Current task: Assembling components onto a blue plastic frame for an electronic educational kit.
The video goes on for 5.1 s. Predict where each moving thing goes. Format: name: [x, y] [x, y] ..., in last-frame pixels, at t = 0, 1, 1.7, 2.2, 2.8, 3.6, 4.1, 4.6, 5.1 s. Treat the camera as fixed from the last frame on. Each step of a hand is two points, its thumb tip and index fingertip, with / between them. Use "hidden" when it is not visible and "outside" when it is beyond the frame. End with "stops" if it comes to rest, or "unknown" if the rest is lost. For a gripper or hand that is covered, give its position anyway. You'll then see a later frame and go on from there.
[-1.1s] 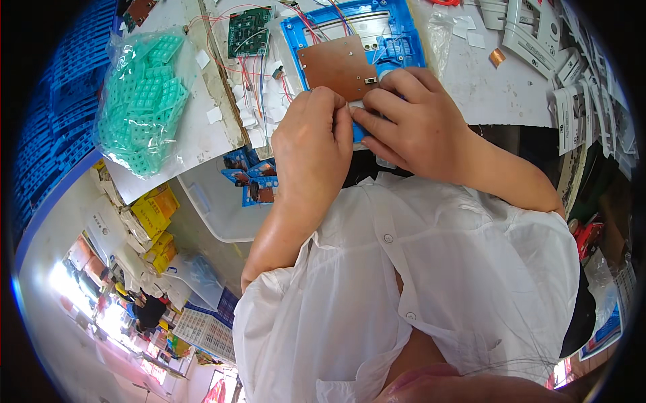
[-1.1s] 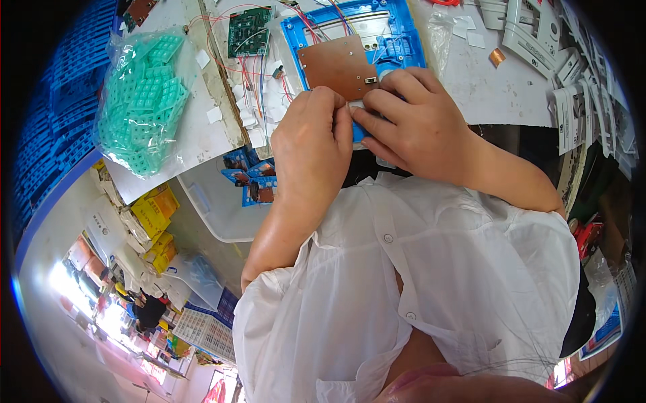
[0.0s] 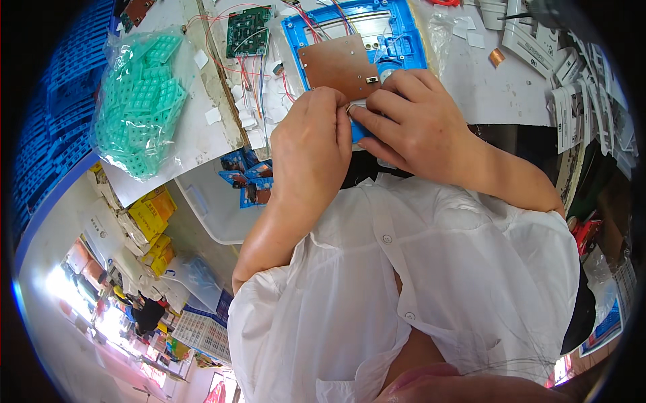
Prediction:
blue plastic frame with brown circuit board: [355, 62] [357, 68] [360, 72] [356, 70] [359, 69] [356, 73] [365, 66] [358, 63] [362, 76]
thin red wire: [289, 91] [289, 91] [287, 113] [354, 135] [385, 116] [379, 123] [411, 102] [450, 176] [442, 132]
bunch of blue and red wires: [342, 18] [342, 18] [342, 18] [342, 18] [342, 18] [342, 18] [342, 18] [342, 18] [331, 5]
small white backing paper: [355, 105] [231, 143] hidden hidden hidden hidden hidden hidden hidden
left hand: [342, 110]/[337, 105] [237, 148]/[230, 139] [283, 108]/[285, 92] [377, 172]/[385, 133] [340, 139]/[343, 112] [332, 146]/[334, 123] [385, 165]/[409, 131] [385, 151]/[408, 131] [359, 111]/[357, 74]
right hand: [368, 141]/[363, 114] [366, 143]/[348, 114] [376, 146]/[352, 111] [383, 165]/[375, 124] [420, 129]/[417, 114] [421, 135]/[415, 123] [430, 132]/[424, 119] [428, 128]/[428, 118] [339, 12]/outside

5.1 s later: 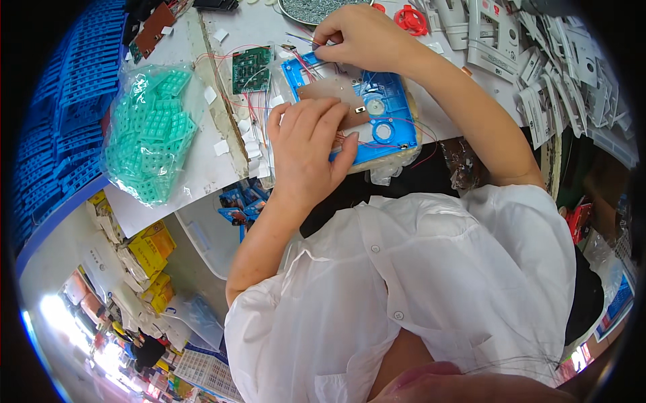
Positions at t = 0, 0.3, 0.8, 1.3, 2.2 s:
bunch of blue and red wires: [321, 47] [342, 95] [341, 108] [341, 110] [338, 100]
left hand: [350, 139]/[346, 106] [346, 129]/[340, 84] [334, 134]/[344, 99] [333, 131]/[345, 98] [351, 137]/[363, 98]
right hand: [328, 53]/[324, 39] [350, 112]/[342, 103] [386, 81]/[361, 68] [376, 72]/[371, 64] [387, 111]/[377, 99]

